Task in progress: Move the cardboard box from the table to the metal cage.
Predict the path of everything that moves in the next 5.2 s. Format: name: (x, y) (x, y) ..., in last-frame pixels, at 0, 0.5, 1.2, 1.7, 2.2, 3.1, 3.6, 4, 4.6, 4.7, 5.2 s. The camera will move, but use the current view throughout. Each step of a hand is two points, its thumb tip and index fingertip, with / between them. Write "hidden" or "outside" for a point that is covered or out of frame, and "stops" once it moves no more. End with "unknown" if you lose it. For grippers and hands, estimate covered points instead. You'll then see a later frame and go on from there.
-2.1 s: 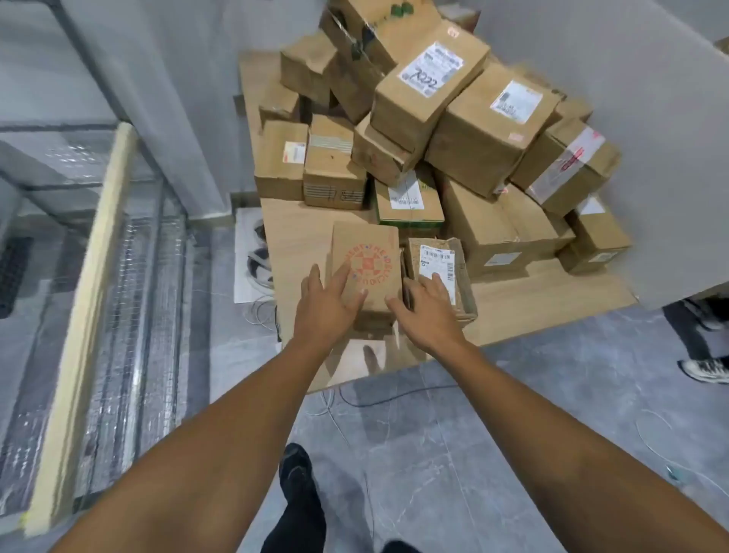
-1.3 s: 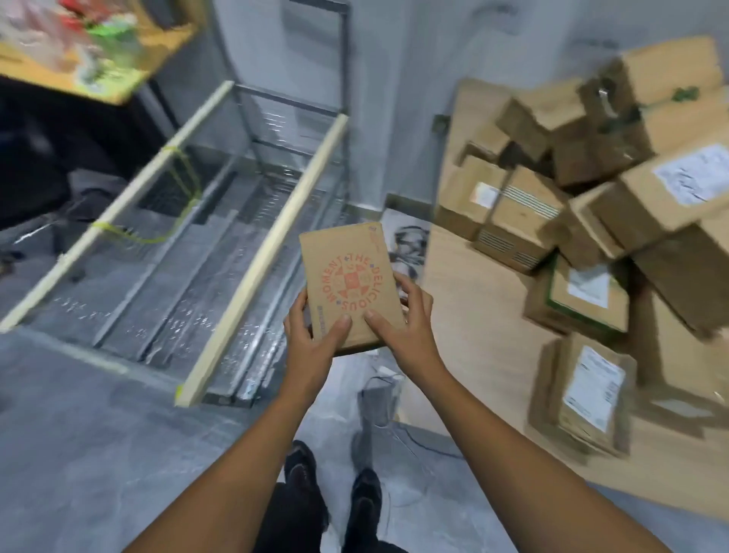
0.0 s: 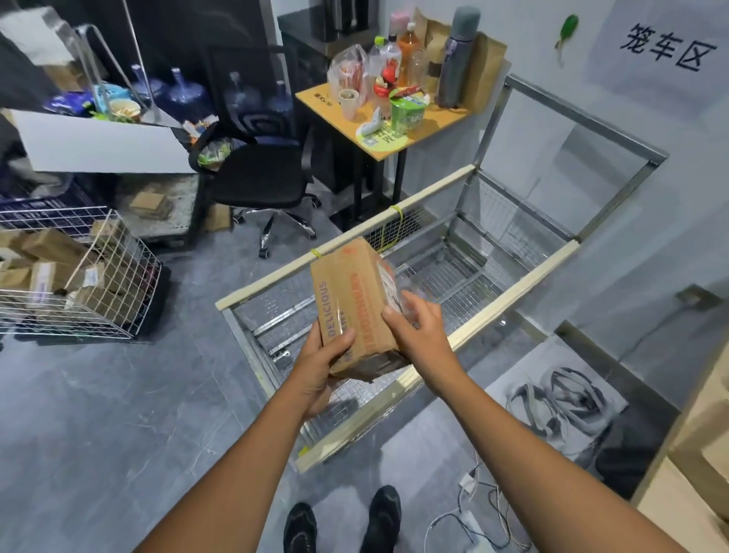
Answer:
cardboard box with round red logo: (358, 308) (362, 306) (310, 317) (291, 355) stops
small worn box with white label: outside outside outside outside outside outside outside outside (526, 455) (469, 397) (342, 313)
left hand: (358, 335)/(350, 316) (363, 322)/(323, 290) (275, 327)/(246, 317) (278, 337)/(246, 323) (284, 344)/(248, 327) (359, 332)/(338, 305) outside outside (523, 469)/(511, 430) (466, 412)/(451, 378) (322, 320)/(301, 318)
right hand: (386, 307)/(392, 288) (372, 321)/(402, 286) (322, 316)/(332, 295) (295, 354)/(301, 337) (292, 357)/(300, 341) (373, 330)/(392, 310) outside outside (543, 480)/(561, 455) (483, 414)/(499, 393) (351, 317)/(359, 300)

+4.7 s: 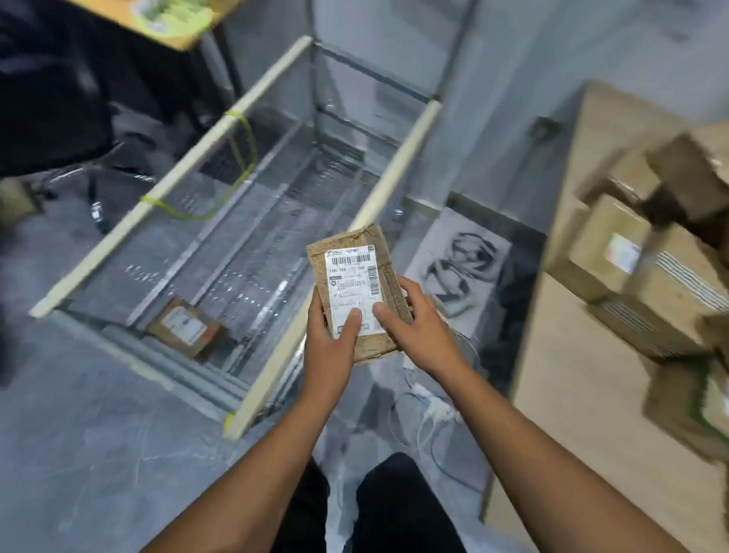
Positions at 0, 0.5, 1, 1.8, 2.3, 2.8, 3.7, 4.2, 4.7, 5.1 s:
small worn box with white label: (358, 292) (200, 257) (213, 281) (206, 298) stops
box with green print and white label: (695, 405) (695, 405) (695, 405) (695, 405) (695, 405) (695, 405) (671, 441) (452, 305) (227, 218) (240, 247)
left hand: (358, 308)/(335, 281) (175, 278)/(150, 285) (202, 301)/(178, 309) (207, 300)/(172, 301) (278, 245)/(256, 229) (677, 415)/(655, 352) (680, 461)/(657, 405) (445, 328)/(411, 281) (216, 230)/(187, 223) (242, 253)/(217, 259)
right hand: (375, 303)/(387, 275) (216, 261)/(220, 238) (221, 279)/(223, 265) (211, 285)/(217, 268) (302, 218)/(318, 196) outside (728, 479)/outside (472, 323)/(504, 290) (234, 216)/(241, 191) (246, 243)/(251, 225)

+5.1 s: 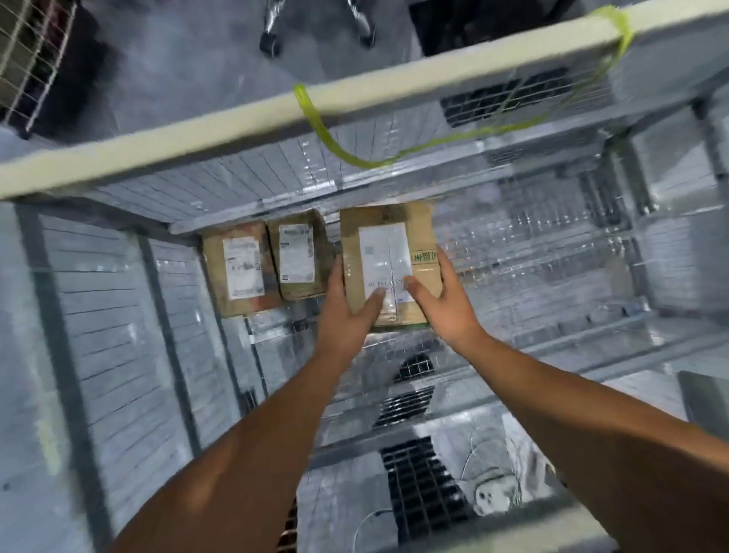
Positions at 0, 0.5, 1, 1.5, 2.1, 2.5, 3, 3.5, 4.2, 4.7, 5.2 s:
box with green print and white label: (390, 265) (360, 238) stops
long box marked 7022: hidden hidden hidden hidden hidden hidden hidden hidden (473, 254) (414, 235) (419, 235)
left hand: (384, 289)/(346, 256) (355, 256)/(309, 233) (367, 267)/(324, 237) unknown
right hand: (403, 277)/(432, 243) (363, 260)/(377, 229) (384, 240)/(408, 216) unknown

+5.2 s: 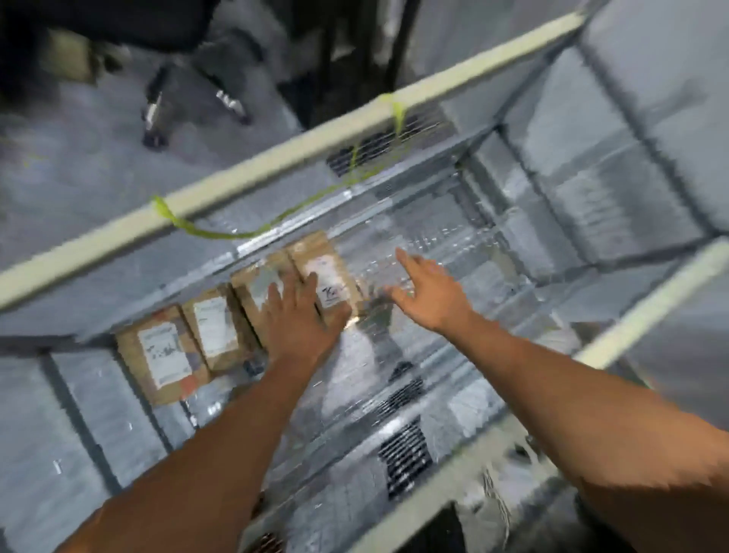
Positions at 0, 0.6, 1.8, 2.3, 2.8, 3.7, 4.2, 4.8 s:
long box with red Chinese lettering: hidden hidden hidden hidden (715, 469) (367, 254) (361, 253) (361, 253)

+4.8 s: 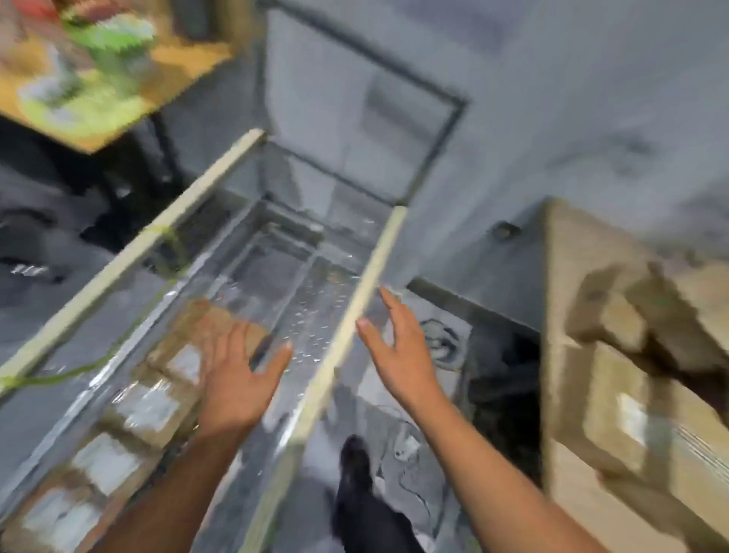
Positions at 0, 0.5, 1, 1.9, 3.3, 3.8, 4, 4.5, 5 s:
box with striped tape: (689, 450) (689, 450) (705, 484) (462, 273) (242, 290) (242, 282) stops
left hand: (293, 337)/(246, 321) outside/(723, 443) outside/(702, 446) (470, 287)/(430, 254) (252, 297)/(224, 297) (278, 255)/(253, 262) (331, 241)/(307, 242) (662, 402)/(620, 367) (625, 432)/(610, 397)
right hand: (360, 320)/(379, 287) outside outside (508, 279)/(511, 249) (248, 286)/(250, 274) (279, 238)/(284, 228) (359, 218)/(367, 206) outside (676, 442)/(657, 434)

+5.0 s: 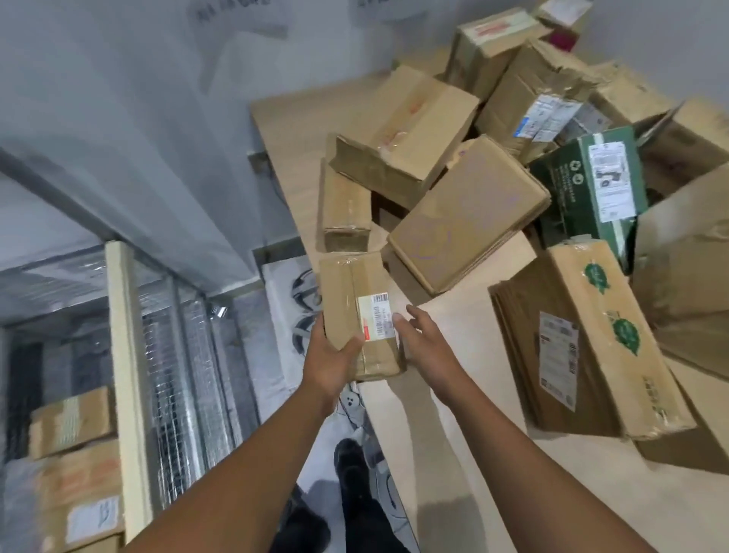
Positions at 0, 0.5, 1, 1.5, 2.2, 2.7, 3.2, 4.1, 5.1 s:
small taped box with red and white sticker: (360, 316) (157, 331) outside (72, 369) (64, 396) outside hidden hidden hidden
box with green leaf tape: (592, 342) (592, 342) (592, 342) (592, 342) (592, 342) (592, 342) (592, 342) (567, 341) outside
large box with white label and pink sticker: (689, 268) (689, 268) (689, 268) (689, 268) (689, 268) (689, 268) (689, 268) (689, 268) outside
left hand: (363, 333)/(341, 308) (153, 352)/(113, 336) outside (61, 385)/(55, 400) (69, 396)/(48, 410) outside (238, 274)/(228, 259) (611, 348)/(543, 295) outside/(662, 164)
right hand: (395, 312)/(399, 303) (174, 328)/(182, 306) outside (77, 362)/(84, 353) (72, 381)/(89, 371) outside (319, 249)/(344, 224) (715, 383)/(674, 377) outside

